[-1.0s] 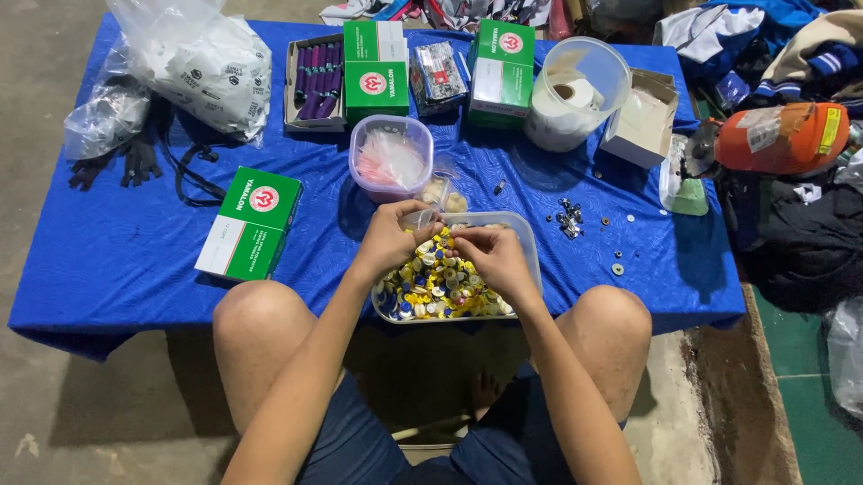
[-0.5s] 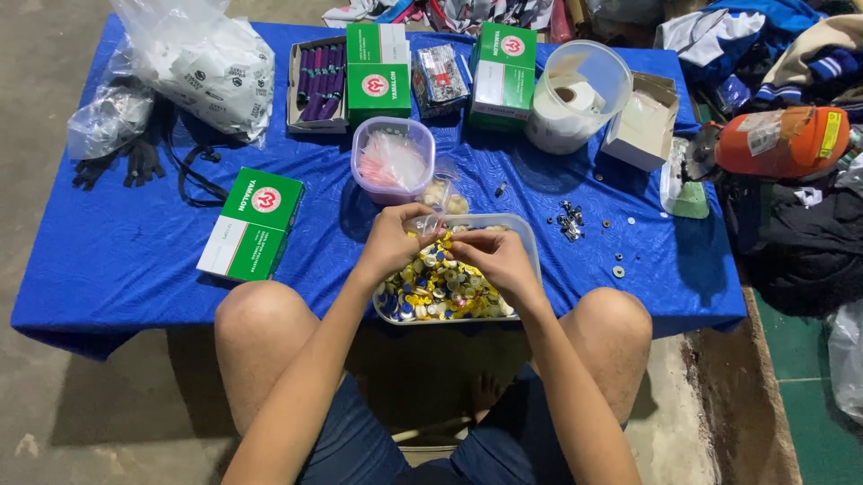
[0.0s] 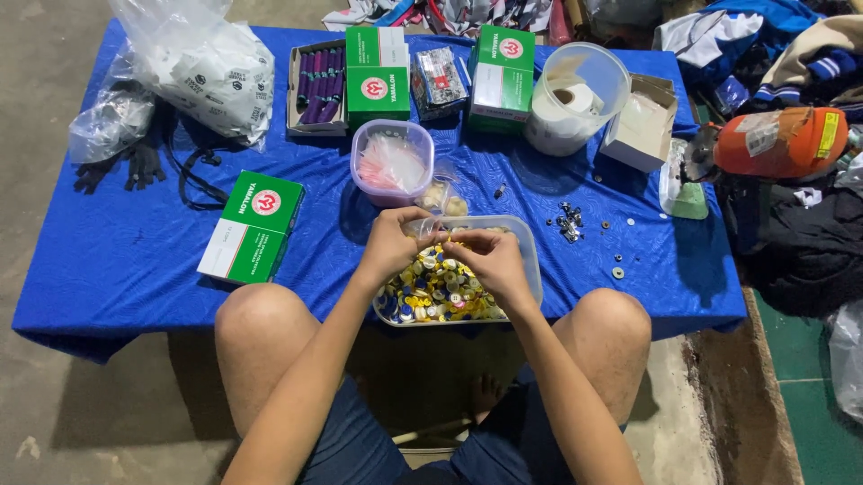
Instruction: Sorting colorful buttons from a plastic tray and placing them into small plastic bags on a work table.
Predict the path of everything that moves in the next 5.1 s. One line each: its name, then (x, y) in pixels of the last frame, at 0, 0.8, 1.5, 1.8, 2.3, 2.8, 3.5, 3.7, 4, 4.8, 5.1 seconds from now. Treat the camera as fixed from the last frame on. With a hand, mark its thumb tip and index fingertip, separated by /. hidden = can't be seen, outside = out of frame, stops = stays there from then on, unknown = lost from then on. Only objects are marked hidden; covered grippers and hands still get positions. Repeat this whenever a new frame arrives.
small clear plastic bag: (422, 226) (435, 243) (443, 245) (441, 242) (442, 244) (437, 229) (432, 231) (431, 233) stops
left hand: (445, 234)/(440, 221) (452, 260)/(452, 236) (461, 270)/(452, 235) (453, 268)/(447, 234) (456, 264)/(452, 239) (461, 236)/(452, 228) (455, 238)/(438, 240) (450, 240)/(434, 243) (439, 252)/(431, 239) (440, 248)/(436, 237) (444, 245)/(439, 237)
right hand: (437, 248)/(446, 234) (451, 242)/(456, 231) (478, 246)/(457, 223) (473, 243)/(456, 224) (457, 247)/(453, 231) (484, 237)/(468, 221) (472, 270)/(459, 254) (459, 266)/(443, 255) (457, 257)/(445, 247) (440, 252)/(442, 234) (447, 244)/(447, 234)

